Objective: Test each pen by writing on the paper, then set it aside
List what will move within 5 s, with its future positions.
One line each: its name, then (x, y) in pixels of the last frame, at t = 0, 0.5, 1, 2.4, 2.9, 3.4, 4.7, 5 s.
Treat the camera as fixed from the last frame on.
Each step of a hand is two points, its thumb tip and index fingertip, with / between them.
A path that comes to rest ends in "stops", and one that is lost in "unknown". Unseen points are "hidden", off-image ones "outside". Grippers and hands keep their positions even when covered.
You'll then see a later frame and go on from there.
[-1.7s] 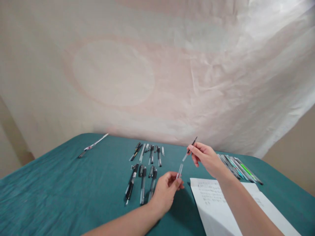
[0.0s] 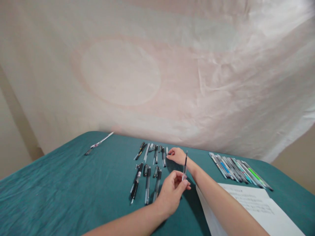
frosted white pen grip section: (167, 151) (167, 151) (167, 151) (167, 151) (167, 151) (168, 149) (193, 147) (191, 155)
right hand: (168, 156)/(169, 154) (174, 162)/(175, 163) (189, 153)/(185, 152) (191, 151)/(188, 152) (186, 150)/(184, 152) (167, 148)/(168, 146) (193, 150)/(190, 148) (190, 161)/(188, 160)

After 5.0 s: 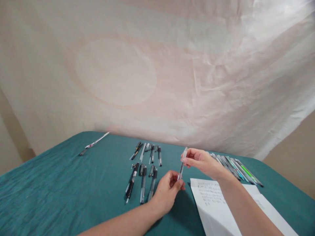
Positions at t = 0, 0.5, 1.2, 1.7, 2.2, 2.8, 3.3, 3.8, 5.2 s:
clear pen barrel: (180, 175) (181, 176) (181, 176) (181, 175) (181, 176) (181, 175) (181, 175) (180, 178) (189, 183)
frosted white pen grip section: (185, 153) (185, 157) (186, 159) (186, 159) (186, 161) (185, 160) (185, 160) (184, 163) (188, 162)
left hand: (184, 180)/(182, 180) (184, 181)/(182, 181) (184, 181)/(183, 181) (183, 182)/(183, 181) (184, 182)/(183, 181) (185, 181)/(183, 180) (184, 181)/(182, 181) (184, 183)/(181, 184) (196, 205)/(191, 177)
right hand: (184, 160)/(183, 159) (182, 162)/(185, 164) (188, 154)/(183, 155) (190, 152)/(183, 152) (188, 154)/(185, 157) (188, 153)/(182, 155) (187, 153)/(181, 154) (184, 155)/(183, 159) (187, 151)/(184, 156)

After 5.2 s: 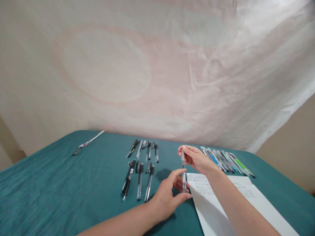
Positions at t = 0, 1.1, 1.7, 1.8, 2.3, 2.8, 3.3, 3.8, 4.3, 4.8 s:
clear pen barrel: (184, 178) (181, 178) (201, 177) (216, 167) (231, 194) (235, 192) (235, 192) (235, 192) (236, 192) (238, 191)
frosted white pen grip section: (183, 157) (177, 157) (197, 160) (202, 169) (206, 185) (213, 192) (213, 193) (213, 194) (214, 194) (216, 192)
left hand: (191, 199)/(187, 172) (192, 199)/(185, 178) (198, 219)/(194, 179) (200, 224)/(204, 196) outside/(212, 210) outside/(210, 210) unknown
right hand: (183, 147)/(179, 152) (176, 153)/(170, 151) (197, 171)/(193, 166) (206, 171)/(201, 169) (213, 185)/(209, 185) (214, 189)/(217, 196) (214, 190)/(216, 196) (215, 191)/(217, 196) (215, 190)/(218, 197) (216, 188)/(218, 195)

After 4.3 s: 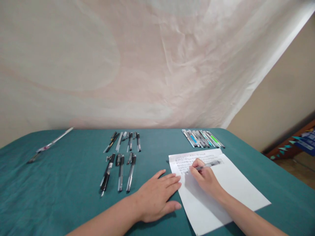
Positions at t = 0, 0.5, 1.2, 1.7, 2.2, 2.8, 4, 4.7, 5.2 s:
clear pen barrel: (208, 165) (210, 163) (190, 192) (185, 192) (180, 180) (207, 146) (211, 139) (215, 141) (215, 141)
frosted white pen grip section: (191, 170) (192, 168) (185, 167) (185, 166) (180, 160) hidden hidden hidden hidden
clear pen with black grip: (131, 173) (131, 173) (131, 173) (131, 173) (131, 173) (131, 173) (131, 173) (130, 178) (144, 177)
left hand: (181, 208)/(185, 186) (182, 208)/(185, 186) (188, 226)/(197, 199) (189, 225)/(191, 207) (185, 215)/(188, 193) (182, 210)/(185, 184) (180, 209)/(183, 188) (178, 215)/(180, 216) (178, 216)/(181, 212)
right hand: (192, 167)/(194, 172) (193, 165)/(195, 170) (180, 174)/(180, 176) (179, 175)/(181, 179) (187, 172)/(183, 163) (200, 146)/(198, 146) (207, 135)/(207, 134) (134, 175)/(124, 179) (141, 176)/(147, 177)

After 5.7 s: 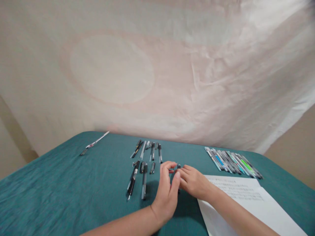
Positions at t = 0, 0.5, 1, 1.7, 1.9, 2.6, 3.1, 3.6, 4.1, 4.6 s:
clear pen with black grip: (178, 178) (179, 178) (176, 175) (186, 186) (186, 186) (186, 186) (185, 189) (186, 190) (184, 181) (182, 179)
black ink refill: hidden hidden hidden (204, 155) (206, 155) (199, 160) hidden hidden hidden hidden
left hand: (176, 174)/(176, 167) (179, 169)/(184, 172) (176, 166)/(179, 167) (192, 182)/(195, 188) (192, 181)/(195, 187) (190, 180)/(194, 185) (188, 183)/(190, 186) (188, 188)/(191, 192) (185, 180)/(187, 184) (186, 178)/(186, 183)
right hand: (176, 181)/(177, 182) (179, 185)/(174, 182) (189, 175)/(182, 169) (213, 147)/(209, 149) (214, 146)/(212, 147) (201, 154)/(200, 158) (171, 171)/(167, 171) (152, 176)/(151, 176) (186, 157)/(182, 156) (196, 158)/(194, 155)

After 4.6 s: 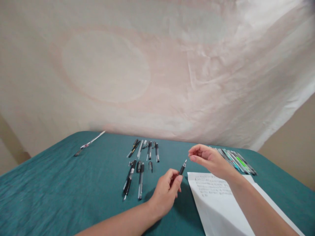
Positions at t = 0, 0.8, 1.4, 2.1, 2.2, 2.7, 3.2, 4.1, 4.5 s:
clear pen with black grip: (178, 178) (178, 179) (176, 175) (175, 176) (175, 177) (175, 177) (175, 176) (187, 175) (228, 184)
small metal pen tip cone: (186, 162) (188, 168) (184, 160) (179, 159) (180, 160) (179, 161) (179, 160) (186, 154) (208, 181)
left hand: (182, 177)/(182, 181) (183, 179)/(183, 182) (179, 174)/(182, 177) (178, 173)/(180, 177) (179, 173)/(180, 177) (179, 173)/(179, 178) (179, 173)/(179, 177) (182, 180)/(186, 182) (205, 228)/(210, 213)
right hand: (192, 157)/(190, 154) (191, 167)/(185, 159) (186, 162)/(181, 156) (180, 160)/(175, 160) (179, 161)/(177, 163) (179, 162)/(176, 163) (180, 161)/(174, 161) (188, 170)/(182, 165) (214, 183)/(210, 183)

